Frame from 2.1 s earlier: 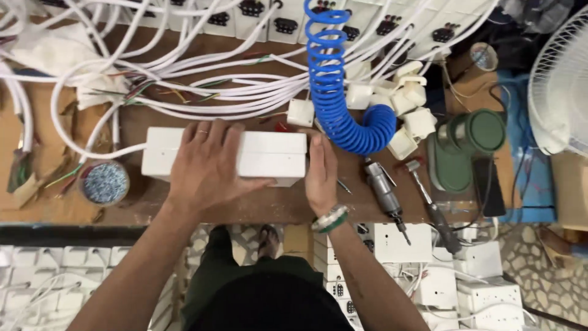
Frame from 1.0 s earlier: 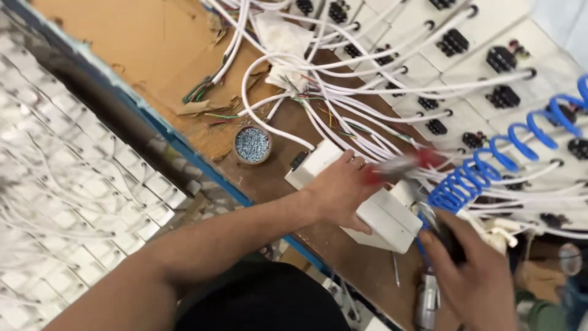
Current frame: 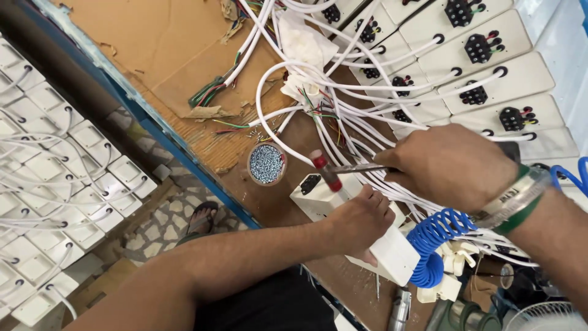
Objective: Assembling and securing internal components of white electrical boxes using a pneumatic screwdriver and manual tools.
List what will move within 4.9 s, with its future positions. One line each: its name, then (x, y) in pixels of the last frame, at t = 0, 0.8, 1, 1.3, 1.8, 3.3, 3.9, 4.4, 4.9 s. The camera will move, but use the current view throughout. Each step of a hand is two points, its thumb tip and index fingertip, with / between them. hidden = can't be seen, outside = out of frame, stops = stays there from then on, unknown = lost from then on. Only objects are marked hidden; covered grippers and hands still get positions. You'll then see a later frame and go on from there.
white electrical box with cord: (356, 226) (370, 232) (380, 245) (382, 244) (380, 246) (389, 258) (381, 248) (384, 239) (384, 239)
red-tipped mallet: (386, 166) (494, 208) (486, 317) outside outside outside outside hidden hidden
silver pneumatic screwdriver: (400, 311) (400, 311) (400, 311) (400, 311) (400, 311) (400, 311) (393, 323) (433, 315) (525, 297)
left hand: (366, 265)/(375, 216) (368, 266)/(384, 218) (369, 270)/(381, 222) (385, 282)/(393, 234) (384, 284)/(390, 233) (394, 294)/(400, 251) (382, 283)/(401, 237) (332, 188)/(329, 176) (272, 171)/(273, 168)
right hand: (395, 177)/(384, 165) (468, 232)/(482, 217) (471, 322)/(447, 324) outside (361, 320)/(358, 323) outside (387, 317)/(393, 308) (460, 245)/(458, 239) (518, 287)/(513, 276)

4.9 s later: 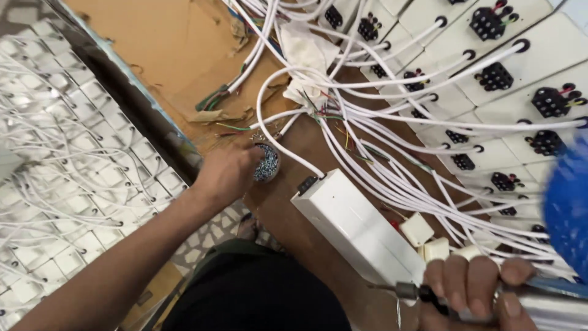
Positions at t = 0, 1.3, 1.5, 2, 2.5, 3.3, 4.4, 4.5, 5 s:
white electrical box with cord: (360, 232) (360, 232) (360, 232) (360, 232) (360, 232) (355, 242) (347, 240) stops
silver pneumatic screwdriver: (514, 305) (481, 237) (471, 232) (461, 229) (446, 230) (409, 225) (420, 242) (420, 242) (409, 232)
small metal screw: hidden (335, 221) (345, 231) (343, 232) (337, 232) hidden hidden hidden hidden
left hand: (251, 166)/(254, 164) (330, 217)/(338, 183) (334, 227)/(343, 178) (340, 234)/(351, 179) (330, 231)/(345, 181) (328, 217)/(335, 171) (325, 215)/(331, 174) stops
right hand: (512, 296)/(506, 282) (467, 223)/(471, 209) (459, 218)/(463, 205) (439, 212)/(442, 204) (409, 212)/(425, 189) (366, 204)/(388, 184) (384, 214)/(400, 202) (383, 214)/(404, 192) (371, 205)/(385, 201)

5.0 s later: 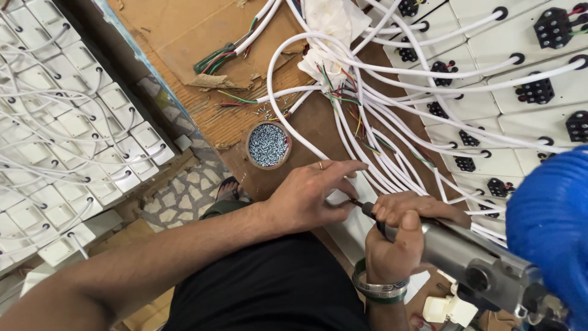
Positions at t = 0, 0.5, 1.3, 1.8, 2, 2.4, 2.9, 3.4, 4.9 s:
white electrical box with cord: (356, 228) (358, 230) (359, 228) (359, 229) (360, 229) (384, 234) stops
silver pneumatic screwdriver: (452, 252) (459, 251) (455, 242) (456, 239) (456, 238) (524, 281) outside outside outside
left hand: (348, 207)/(364, 166) (350, 207)/(366, 165) (351, 204)/(366, 162) (351, 204)/(368, 163) (350, 205)/(367, 163) (309, 160)/(307, 151) (286, 150)/(285, 150) (334, 182)/(335, 173) (404, 310)/(414, 283)
right hand: (408, 212)/(423, 209) (416, 214)/(442, 191) (414, 205)/(434, 192) (411, 202)/(430, 194) (409, 201)/(429, 198) (528, 253)/(560, 235) outside outside outside

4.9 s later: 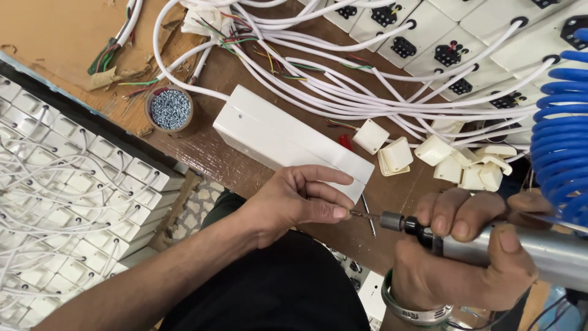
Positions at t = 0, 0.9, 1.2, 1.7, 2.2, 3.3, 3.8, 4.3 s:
white electrical box with cord: (292, 144) (283, 153) (281, 152) (281, 150) (280, 151) (281, 152) (287, 158) (276, 155)
silver pneumatic screwdriver: (496, 248) (482, 236) (452, 227) (432, 233) (435, 228) (418, 212) (384, 213) (356, 207)
small metal screw: (349, 212) (345, 202) (341, 191) hidden hidden hidden hidden hidden
left hand: (336, 213)/(348, 184) (339, 212)/(353, 170) (344, 201)/(356, 159) (343, 201)/(354, 155) (342, 205)/(352, 155) (345, 204)/(353, 153) (342, 212)/(353, 160) (333, 205)/(341, 185)
right hand: (494, 231)/(509, 203) (443, 210)/(472, 182) (406, 196)/(440, 177) (382, 204)/(412, 184) (384, 199)/(406, 183) (370, 184)/(389, 163) (341, 188)/(347, 178) (323, 193)/(334, 176)

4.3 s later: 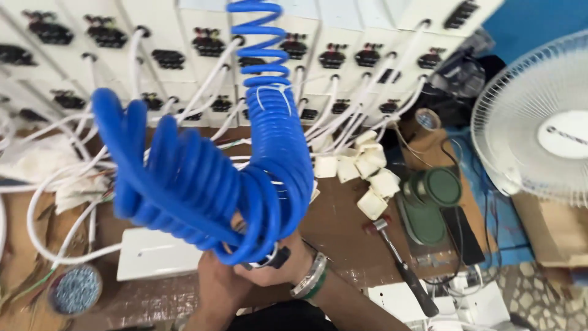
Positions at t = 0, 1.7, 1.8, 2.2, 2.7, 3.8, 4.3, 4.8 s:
white electrical box with cord: (188, 254) (181, 259) (188, 254) (183, 247) (174, 246) (208, 246) (220, 244) (221, 239)
silver pneumatic screwdriver: (265, 256) (264, 256) (272, 252) (280, 219) (269, 217) (377, 228) (360, 240) (347, 246)
left hand: (261, 259)/(255, 239) (227, 254)/(231, 237) (245, 264)/(235, 237) (257, 248)/(233, 209) (249, 248)/(227, 211) (173, 263)/(146, 226) (161, 286)/(139, 229) (142, 282)/(133, 224)
right hand: (233, 263)/(230, 247) (237, 267)/(236, 240) (239, 256)/(234, 243) (240, 227)/(243, 220) (233, 225)/(239, 220) (356, 235)/(369, 229) (353, 249)/(370, 234) (267, 265)/(273, 225)

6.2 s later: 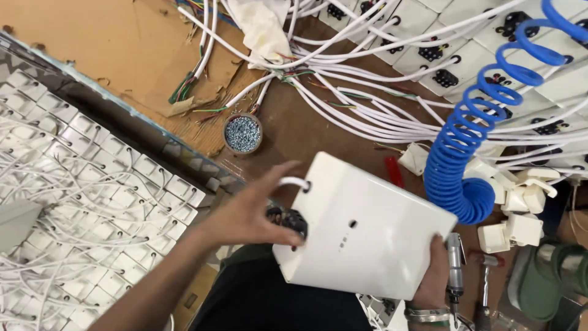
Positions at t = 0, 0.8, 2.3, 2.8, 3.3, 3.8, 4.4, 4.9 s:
white electrical box with cord: (366, 230) (357, 192) (363, 197) (356, 191) (353, 187) (340, 189) (356, 184) (354, 178)
red-tipped mallet: (484, 299) (484, 299) (498, 229) (484, 224) (413, 132) (376, 133) (449, 151) (488, 216)
left hand: (291, 236)/(292, 161) (291, 163)/(293, 180) (400, 243)/(391, 184) (389, 238)/(388, 177) (374, 223)/(353, 162) (367, 222)/(347, 166) (378, 227)/(366, 163) (394, 222)/(383, 163)
right hand: (441, 237)/(417, 220) (440, 229)/(397, 227) (516, 245)/(504, 238) (502, 239)/(494, 228) (427, 158)/(415, 121) (392, 158)/(375, 133) (454, 173)/(446, 137) (502, 230)/(488, 195)

